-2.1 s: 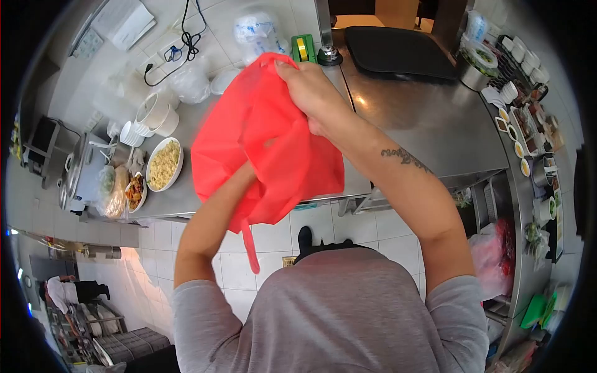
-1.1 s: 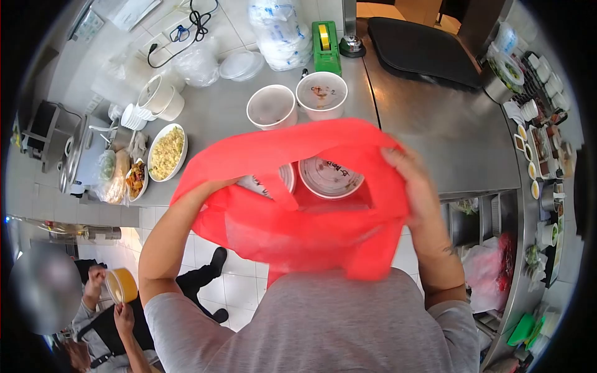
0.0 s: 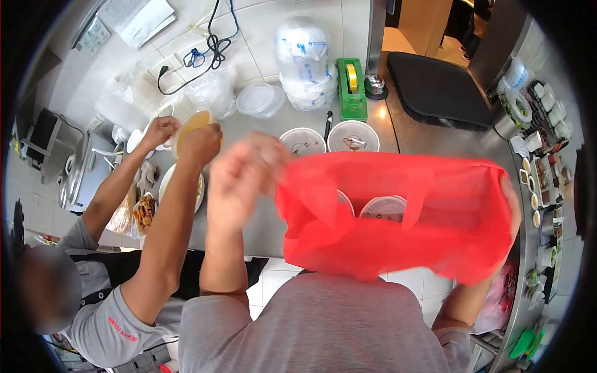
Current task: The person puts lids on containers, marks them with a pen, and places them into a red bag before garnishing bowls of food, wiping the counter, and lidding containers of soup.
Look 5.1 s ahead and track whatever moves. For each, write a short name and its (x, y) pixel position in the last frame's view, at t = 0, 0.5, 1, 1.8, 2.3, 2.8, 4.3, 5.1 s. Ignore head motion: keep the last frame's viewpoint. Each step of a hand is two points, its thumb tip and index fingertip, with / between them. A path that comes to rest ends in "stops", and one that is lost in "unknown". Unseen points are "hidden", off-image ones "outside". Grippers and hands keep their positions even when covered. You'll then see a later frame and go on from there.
red tote bag: (392, 216) (385, 221) (370, 219) (413, 239) (402, 200) (376, 173) (447, 226) (481, 157)
large white lidded container: (166, 125) (166, 125) (165, 124) (412, 223) (415, 178) (415, 178) hidden hidden
large white lidded container: (384, 211) (400, 224) hidden hidden hidden hidden hidden hidden
left hand: (264, 155)/(282, 155) (309, 134)/(307, 134) (156, 130)/(156, 130) (378, 203)/(394, 180) (319, 192)/(313, 189) (165, 141)/(169, 141) (376, 204)/(370, 178) (433, 164)/(431, 139)
right hand: (506, 180)/(492, 166) (469, 216)/(469, 193) (472, 227)/(468, 223) (497, 203)/(477, 192) (512, 147)/(505, 138) (460, 227)/(491, 206) unknown

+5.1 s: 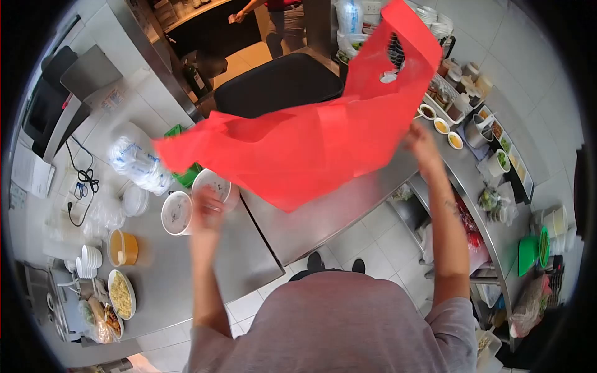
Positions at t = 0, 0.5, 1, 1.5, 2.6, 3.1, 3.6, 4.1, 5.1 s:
red tote bag: (303, 145) (340, 149) (340, 143) (338, 135) (333, 127) (352, 129) (346, 112) (366, 94) (358, 102)
small white lidded container: (215, 189) (215, 189) (215, 189) (358, 41) (363, 86) stops
small white lidded container: (179, 214) (179, 214) (179, 214) (179, 214) (192, 206) (347, 93) (309, 84) stops
large white lidded container: hidden (323, 159) (323, 116) stops
small clear bag of greens: (491, 200) (491, 200) (491, 200) (491, 200) (491, 200) (491, 200) (491, 200) (491, 200) (508, 191)
clear bag of sauce cups: (506, 211) (506, 211) (506, 211) (506, 211) (506, 211) (506, 211) (506, 211) (506, 211) (518, 204)
left hand: (221, 203)/(208, 183) (290, 184)/(283, 170) (221, 208)/(221, 196) (358, 41)/(357, 20) (185, 193)/(181, 189) (361, 75)/(359, 64) (306, 106)/(303, 101) (272, 54)/(285, 43) (505, 205)/(508, 189)
right hand: (403, 129)/(399, 122) (435, 114)/(429, 103) (412, 50)/(403, 49) (427, 40)/(414, 30) (429, 57)/(413, 35) (404, 3)/(391, 6) (431, 2)/outside (456, 24)/(453, 25) (516, 208)/(528, 203)

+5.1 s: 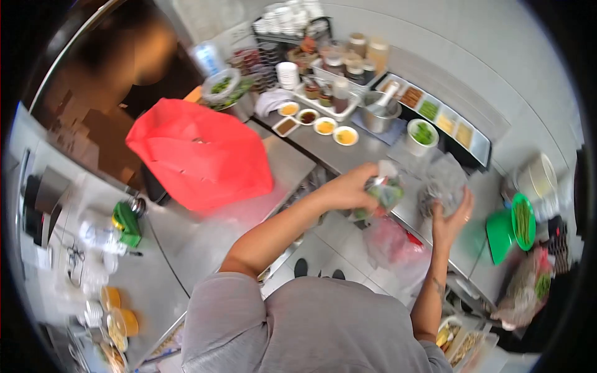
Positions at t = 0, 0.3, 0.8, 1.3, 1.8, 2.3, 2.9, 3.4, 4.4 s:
red tote bag: (203, 154) (203, 154) (202, 160) (201, 163) (195, 169) (196, 166) (200, 159) (373, 163) (484, 200)
small white lidded container: (202, 137) (202, 137) (202, 137) (202, 137) (202, 137) (202, 137) (208, 128) (282, 126) (484, 158)
small clear bag of greens: (382, 190) (111, 146) hidden hidden hidden hidden hidden hidden hidden
clear bag of sauce cups: (438, 191) (424, 196) (424, 196) (436, 203) (226, 98) hidden hidden hidden hidden
left hand: (379, 213)/(389, 186) (131, 155)/(106, 156) (188, 204)/(198, 198) (433, 206)/(451, 207) (229, 125)/(210, 82) (226, 199)/(235, 184) (102, 127)/(108, 123) outside (415, 169)/(416, 156)
right hand: (439, 197)/(459, 183) (202, 174)/(196, 130) (220, 136)/(219, 126) (256, 185)/(256, 171) (256, 134)/(249, 138) (170, 126)/(168, 127) (178, 48)/(184, 55) unknown

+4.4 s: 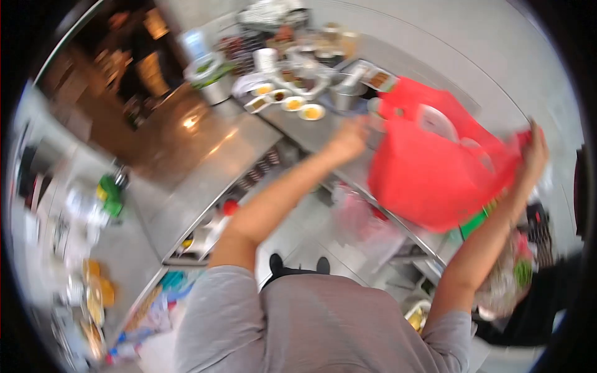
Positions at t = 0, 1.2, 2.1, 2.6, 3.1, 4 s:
red tote bag: (438, 163) hidden (71, 346) stops
metal tongs: hidden hidden hidden (69, 316) (85, 334) (82, 340)
left hand: (365, 133)/(367, 122) (116, 352)/(117, 348) (74, 313)/(76, 317) (67, 318)/(68, 318) (86, 338)/(85, 334) (82, 344)/(81, 341)
right hand: (533, 125)/(527, 125) (106, 339)/(107, 335) (91, 312)/(93, 309) (93, 328)/(93, 326) (87, 328)/(92, 329) (95, 328)/(98, 327)

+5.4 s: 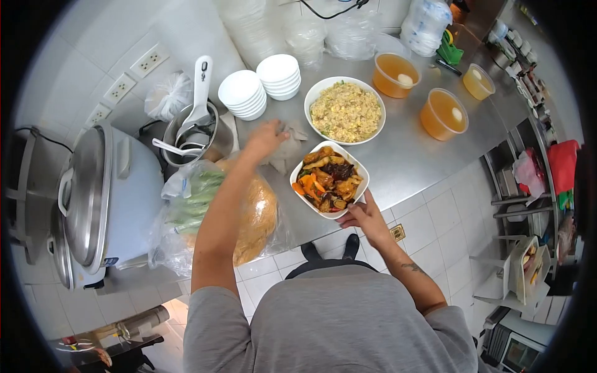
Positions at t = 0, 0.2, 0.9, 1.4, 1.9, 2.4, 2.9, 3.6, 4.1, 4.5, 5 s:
square bowl of stir-fry: (329, 180) (327, 184) (324, 190) (326, 190) (345, 192) (412, 172) (414, 158) stops
grey wiping cloth: (285, 147) (282, 161) (316, 155) (290, 166) (290, 161) stops
white serving spoon: (173, 148) (173, 148) (173, 148) (173, 148) (173, 148) (173, 148) (182, 151) (234, 93) (335, 90) (338, 86) (175, 128)
left hand: (283, 132)/(278, 127) (284, 134)/(280, 127) (316, 154)/(321, 148) (288, 150)/(298, 143) (287, 128)/(291, 122) (300, 121)/(306, 118) (169, 147)/(172, 142) (208, 133)/(210, 109) (301, 120)/(320, 95) (312, 106)/(328, 89) (163, 147)/(163, 137)
right hand: (353, 207)/(358, 184) (357, 195)/(356, 178) (360, 188)/(354, 173) (362, 192)/(358, 173) (381, 202)/(379, 180) (436, 189)/(439, 174) (439, 171)/(433, 172) (376, 186)/(368, 191) (397, 204)/(386, 205) (442, 182)/(435, 181) (431, 183)/(426, 168)

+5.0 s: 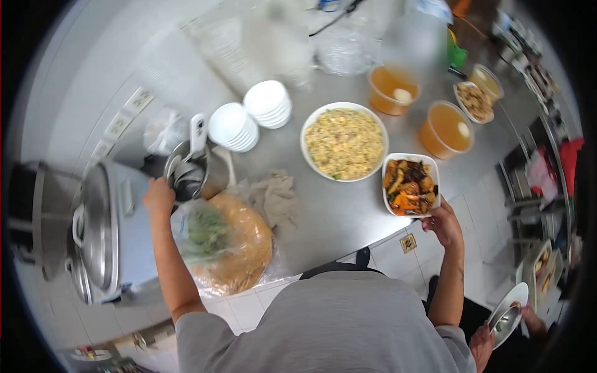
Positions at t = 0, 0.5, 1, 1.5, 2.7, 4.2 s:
square bowl of stir-fry: (410, 186) (443, 201) (533, 185) (537, 129) (556, 97) (556, 97)
round bowl of fried rice: (344, 142) (347, 142) (390, 87) (518, 100) (536, 78) (536, 78)
white serving spoon: (172, 170) (190, 182) hidden hidden hidden hidden
left hand: (163, 187)/(163, 176) (331, 172)/(336, 166) (401, 142)/(381, 118) (518, 106)/(513, 102) (562, 104)/(563, 105) (565, 129)/(564, 129)
right hand: (432, 211)/(427, 195) (453, 234)/(452, 213) (533, 210)/(530, 195) (538, 147)/(537, 140) unknown

